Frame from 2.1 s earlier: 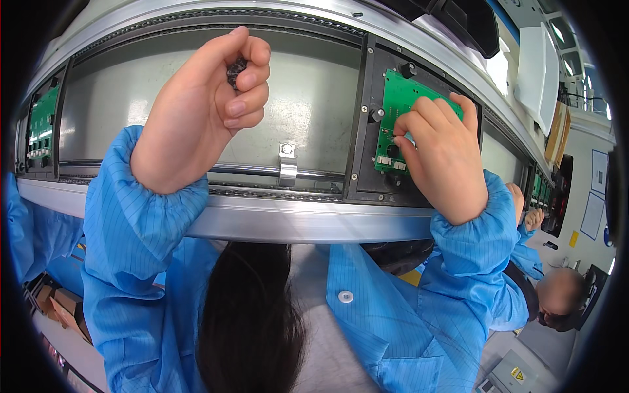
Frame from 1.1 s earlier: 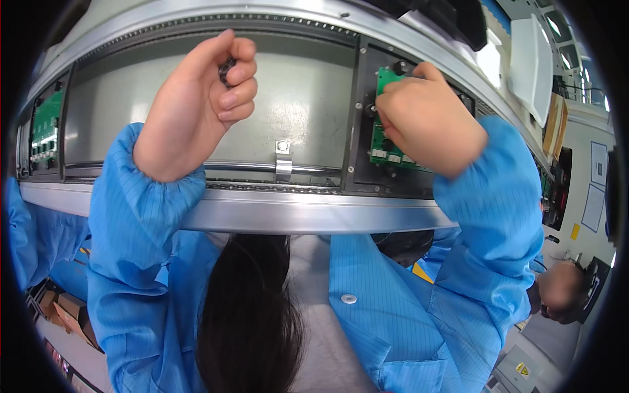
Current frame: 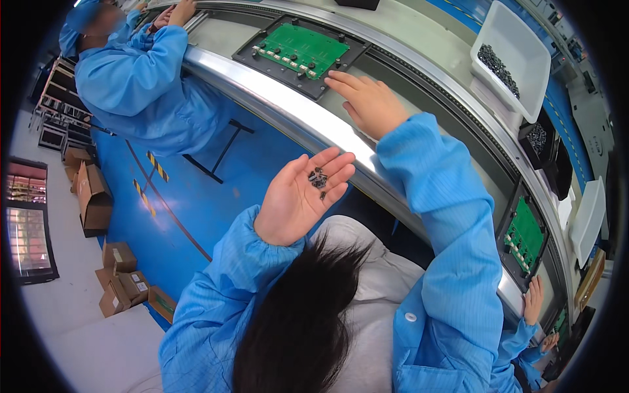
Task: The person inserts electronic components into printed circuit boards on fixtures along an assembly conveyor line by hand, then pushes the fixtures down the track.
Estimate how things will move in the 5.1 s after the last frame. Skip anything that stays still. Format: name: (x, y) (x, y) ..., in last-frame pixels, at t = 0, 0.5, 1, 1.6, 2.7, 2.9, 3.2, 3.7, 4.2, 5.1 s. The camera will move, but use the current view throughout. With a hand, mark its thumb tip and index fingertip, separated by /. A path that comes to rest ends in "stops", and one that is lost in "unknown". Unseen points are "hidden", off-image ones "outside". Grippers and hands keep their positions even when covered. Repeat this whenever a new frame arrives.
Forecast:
black fixture with green circuit board: (301, 53) (358, 81) (433, 151) stops
handful of small black capacitors: (317, 179) (353, 163) (415, 137) (449, 138) (436, 133) (434, 143) (436, 145) (430, 132) (427, 129) (428, 135)
small black capacitor: hidden hidden hidden (450, 141) (457, 156) (452, 156) (452, 158) (444, 167) (442, 167) hidden
left hand: (302, 159)/(336, 148) (328, 130)/(374, 127) (406, 108)/(435, 121) (449, 114)/(464, 137) (446, 131)/(451, 144) (447, 149)/(446, 155) (446, 151)/(447, 157) (439, 121)/(448, 133) (437, 117)/(447, 129) (431, 111)/(447, 130)
right hand: (352, 104)/(334, 85) (400, 121)/(386, 110) (471, 168)/(469, 158) (450, 156)/(455, 149) (455, 159)/(456, 155) (452, 162)/(454, 157) (452, 162)/(453, 157) (451, 173)/(451, 169) (448, 173)/(450, 169) (450, 166)/(451, 159)

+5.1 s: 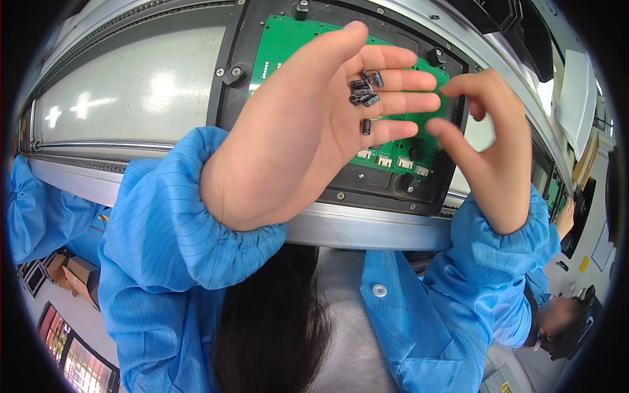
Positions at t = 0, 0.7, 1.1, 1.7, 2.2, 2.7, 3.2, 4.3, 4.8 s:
handful of small black capacitors: (364, 90) (353, 58) (352, 57) (361, 37) hidden hidden hidden hidden (383, 67)
small black capacitor: hidden (419, 118) (398, 126) (402, 128) (408, 126) hidden hidden hidden (410, 131)
left hand: (352, 18)/(413, 56) (361, 9)/(419, 52) outside/(404, 31) outside/(419, 40) outside/(420, 39) (422, 113)/(408, 103) (388, 125)/(394, 117) (389, 124)/(403, 115) (412, 3)/(459, 57)
right hand: (432, 137)/(434, 124) (422, 135)/(423, 128) (410, 136)/(409, 133) (416, 137)/(414, 132) (419, 135)/(419, 129) (422, 135)/(424, 129) (422, 134)/(421, 123) stops

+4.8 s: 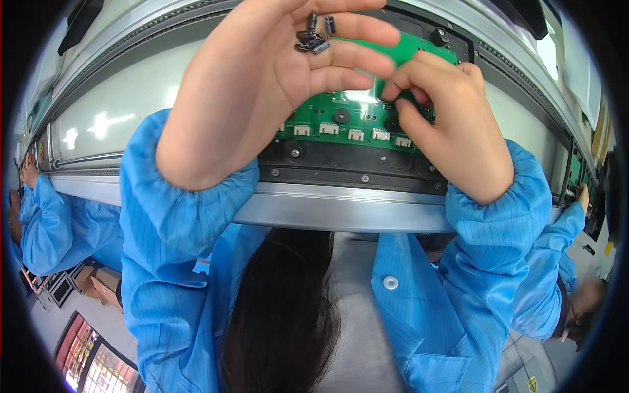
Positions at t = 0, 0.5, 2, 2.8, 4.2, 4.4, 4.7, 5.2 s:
handful of small black capacitors: (313, 39) (332, 46) (266, 27) hidden (275, 39) (277, 42) (306, 55) (319, 74)
left hand: outside/(399, 10) outside/(376, 11) outside unknown
right hand: (405, 103)/(404, 93) (369, 68)/(362, 41) (398, 106)/(396, 101) (399, 108)/(400, 103) (405, 106)/(406, 101) (403, 112)/(405, 102) (385, 99)/(387, 74) (381, 85)/(372, 63)

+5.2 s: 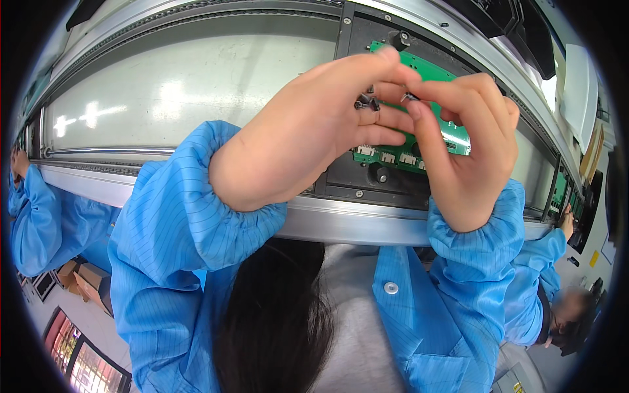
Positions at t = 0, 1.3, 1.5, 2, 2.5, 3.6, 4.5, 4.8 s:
black fixture with green circuit board: (425, 118) (425, 118) (425, 118) (425, 118) (437, 125) (449, 133) (457, 135) (457, 135)
small black capacitor: (444, 25) (444, 25) (444, 25) (444, 25) (444, 25) (444, 25) (283, 6) (267, 9)
small black capacitor: (411, 97) (386, 119) (385, 120) (387, 126) (381, 124) hidden hidden hidden
left hand: (384, 44)/(422, 82) (347, 7)/(347, 48) (342, 9)/(346, 51) (373, 49)/(345, 81) (337, 100)/(305, 115) (378, 117)/(358, 121) (209, 52)/(215, 73) (200, 52)/(211, 73)
right hand: (414, 117)/(414, 98) (401, 128)/(399, 122) (401, 128)/(398, 123) (411, 128)/(408, 120) (379, 315)/(375, 304) (180, 257)/(192, 265) (273, 9)/(268, 5) (245, 21)/(242, 18)

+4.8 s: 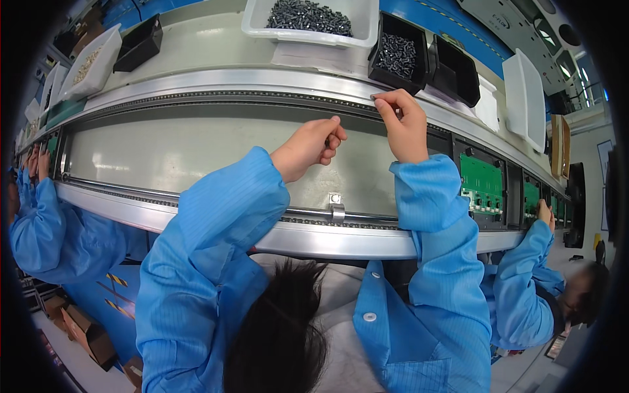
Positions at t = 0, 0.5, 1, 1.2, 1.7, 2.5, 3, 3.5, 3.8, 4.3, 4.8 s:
small black capacitor: (374, 99) (354, 122) hidden hidden hidden hidden hidden hidden hidden hidden hidden
left hand: (335, 119)/(342, 140) (326, 102)/(357, 126) (320, 103)/(350, 127) (327, 109)/(345, 139) (339, 130)/(344, 168) (345, 132)/(349, 168) stops
right hand: (378, 108)/(375, 104) (361, 127)/(357, 122) (354, 133)/(346, 121) (344, 144)/(337, 118) (340, 170)/(323, 147) (343, 175)/(324, 146) stops

